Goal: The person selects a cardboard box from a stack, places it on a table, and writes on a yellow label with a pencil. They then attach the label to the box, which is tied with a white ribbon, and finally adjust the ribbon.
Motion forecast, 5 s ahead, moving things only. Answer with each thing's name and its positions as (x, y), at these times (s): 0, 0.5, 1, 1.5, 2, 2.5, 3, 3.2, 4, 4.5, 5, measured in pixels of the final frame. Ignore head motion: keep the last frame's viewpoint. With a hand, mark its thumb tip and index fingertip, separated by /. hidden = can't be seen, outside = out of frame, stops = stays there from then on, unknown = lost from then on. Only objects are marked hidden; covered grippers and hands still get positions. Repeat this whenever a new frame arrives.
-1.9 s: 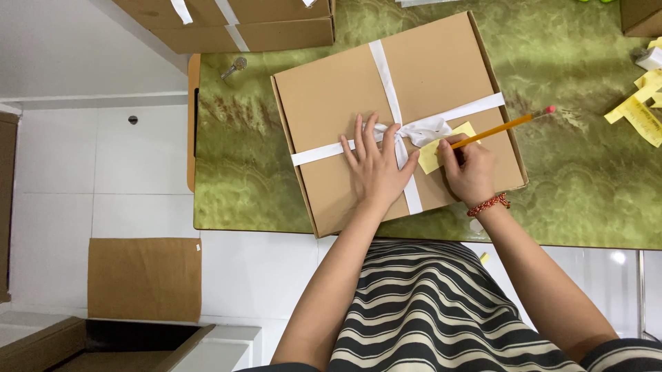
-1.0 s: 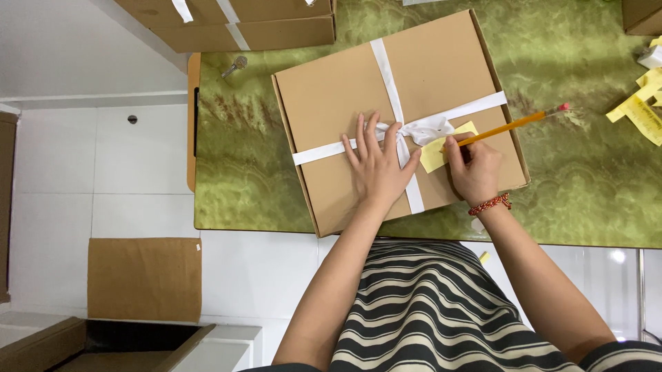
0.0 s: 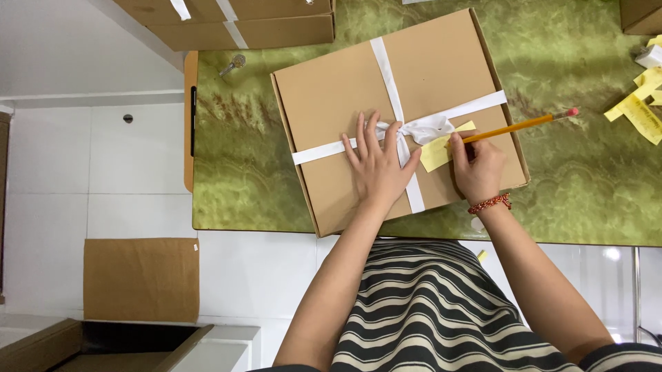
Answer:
orange pencil with pink eraser: (512, 128) (514, 128) (516, 128) (519, 116) (523, 121) (524, 120) (528, 116) (535, 107) (530, 114) stops
left hand: (418, 153)/(398, 126) (419, 153)/(398, 126) (417, 153)/(398, 125) (418, 152)/(399, 125) (418, 151)/(399, 125) (418, 153)/(398, 125) (418, 153)/(399, 126) (418, 152)/(399, 126) (429, 162)/(440, 149) stops
right hand: (456, 136)/(453, 143) (455, 136)/(455, 145) (454, 135)/(451, 139) (457, 134)/(456, 136) (459, 133)/(457, 134) (461, 132)/(458, 133) (465, 130)/(462, 131) (470, 124)/(466, 128) stops

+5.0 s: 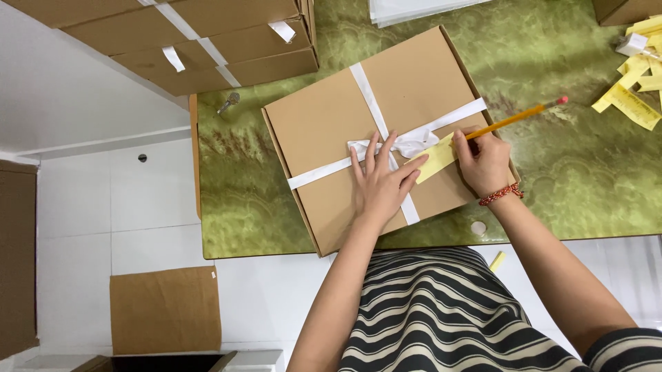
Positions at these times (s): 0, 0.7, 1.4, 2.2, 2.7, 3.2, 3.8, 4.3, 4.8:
orange pencil with pink eraser: (509, 121) (512, 117) (513, 112) (601, 128) (620, 168) (646, 139) (643, 146) stops
yellow paper label: (435, 157) (435, 157) (435, 158) (450, 155) (545, 148) (503, 116) (415, 129) (487, 124) (515, 125)
left hand: (418, 173)/(426, 159) (417, 173)/(425, 160) (417, 173)/(424, 156) (431, 167)/(418, 161) (518, 143)/(513, 141) (477, 127)/(471, 116) (395, 138)/(388, 137) (469, 123)/(461, 137) (495, 136)/(488, 134)
right hand: (458, 133)/(455, 139) (461, 132)/(460, 137) (465, 132)/(463, 133) (560, 130)/(542, 139) (605, 176)/(604, 184) (627, 144)/(644, 137) (444, 119)/(444, 114) (517, 119)/(516, 118) (549, 118)/(545, 116)

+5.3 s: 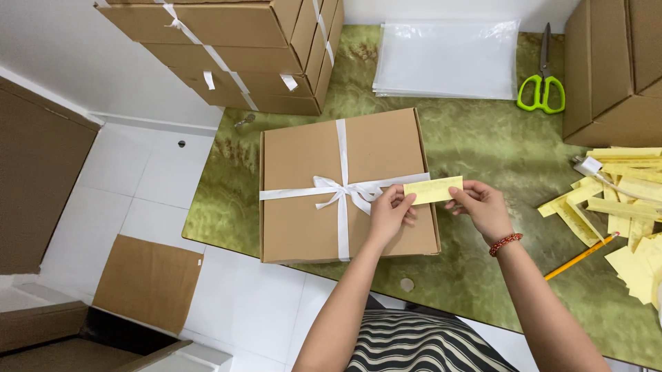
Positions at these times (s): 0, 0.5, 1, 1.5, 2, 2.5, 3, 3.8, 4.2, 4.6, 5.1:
yellow paper label: (432, 190) (436, 188) (436, 189) (437, 189) (437, 189) (438, 189) (437, 189) (440, 189) (444, 196) (446, 197) (437, 190)
right hand: (449, 190)/(452, 186) (452, 187)/(454, 185) (453, 188)/(455, 185) (454, 187)/(457, 186) (454, 188)/(457, 186) (454, 189)/(458, 186) (457, 188)/(460, 186) (461, 189)/(465, 187) (463, 194)/(467, 189) (462, 193)/(466, 187) (455, 183)/(461, 176)

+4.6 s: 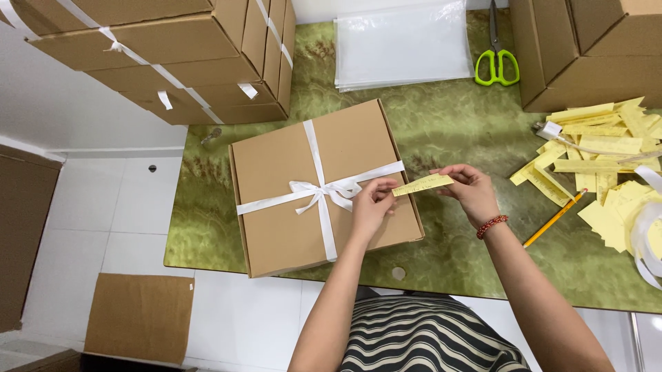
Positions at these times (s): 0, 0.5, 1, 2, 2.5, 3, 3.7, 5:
yellow paper label: (422, 184) (412, 179) (370, 152) (348, 166) (343, 168) (339, 170) (335, 170) (333, 173)
left hand: (397, 195)/(396, 184) (398, 195)/(395, 190) (305, 161)/(305, 156) (322, 180)/(321, 177) (321, 180)/(319, 177) (320, 182)/(319, 180) (317, 181)/(316, 184) (315, 181)/(314, 165)
right hand: (437, 178)/(440, 171) (429, 169)/(433, 161) (386, 147)/(394, 130) (361, 161)/(365, 146) (353, 165)/(359, 152) (352, 163)/(360, 151) (352, 166)/(351, 157) (349, 172)/(351, 161)

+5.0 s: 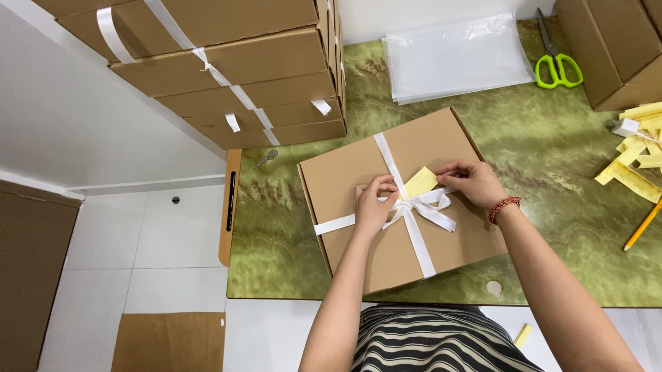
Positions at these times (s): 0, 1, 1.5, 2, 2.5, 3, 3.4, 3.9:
yellow paper label: (417, 186) (470, 167) (454, 168) (419, 182) (413, 190) stops
left hand: (397, 195)/(394, 179) (471, 183)/(461, 170) (424, 182)/(427, 166) (386, 205)/(386, 198) (387, 206)/(388, 200) (383, 206)/(379, 194) (382, 206)/(375, 192) (398, 209)/(381, 194)
right hand: (437, 183)/(435, 172) (495, 162)/(496, 151) (484, 164)/(485, 154) (446, 177)/(439, 166) (438, 186)/(430, 174) (438, 184)/(433, 172) (433, 180)/(430, 167) (414, 196)/(426, 174)

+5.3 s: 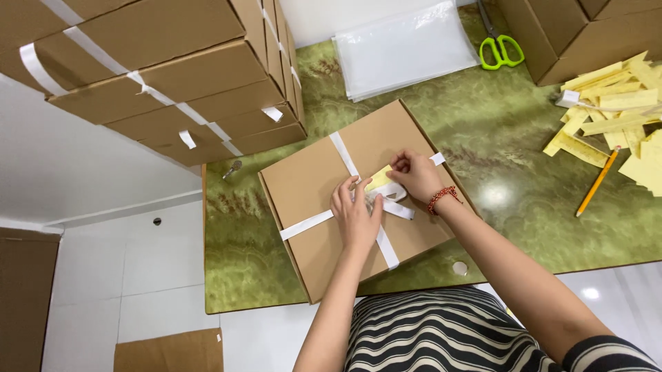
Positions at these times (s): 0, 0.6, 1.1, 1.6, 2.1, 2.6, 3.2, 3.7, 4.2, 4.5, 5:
yellow paper label: (379, 180) (497, 143) (592, 126) (649, 142) outside outside hidden hidden hidden hidden hidden
white ribbon: (369, 199) (369, 199) (369, 199) (369, 199) (369, 199) (369, 199) (370, 199) (374, 194) (374, 194) (385, 191) (369, 189)
left hand: (380, 198)/(370, 182) (490, 151)/(483, 150) (565, 142)/(566, 126) (616, 164)/(632, 141) (577, 166)/(582, 157) (479, 183)/(482, 178) (370, 219)/(361, 212) (276, 241)/(275, 239) (360, 187)/(346, 179) (378, 166)/(372, 161) (251, 164)/(244, 150)
right hand: (389, 177)/(391, 165) (524, 130)/(509, 130) (580, 132)/(565, 138) (624, 147)/(615, 151) outside (548, 151)/(542, 144) (399, 208)/(401, 201) (442, 139)/(447, 140) (396, 200)/(400, 180) (384, 232)/(389, 226) (383, 222)/(389, 216)

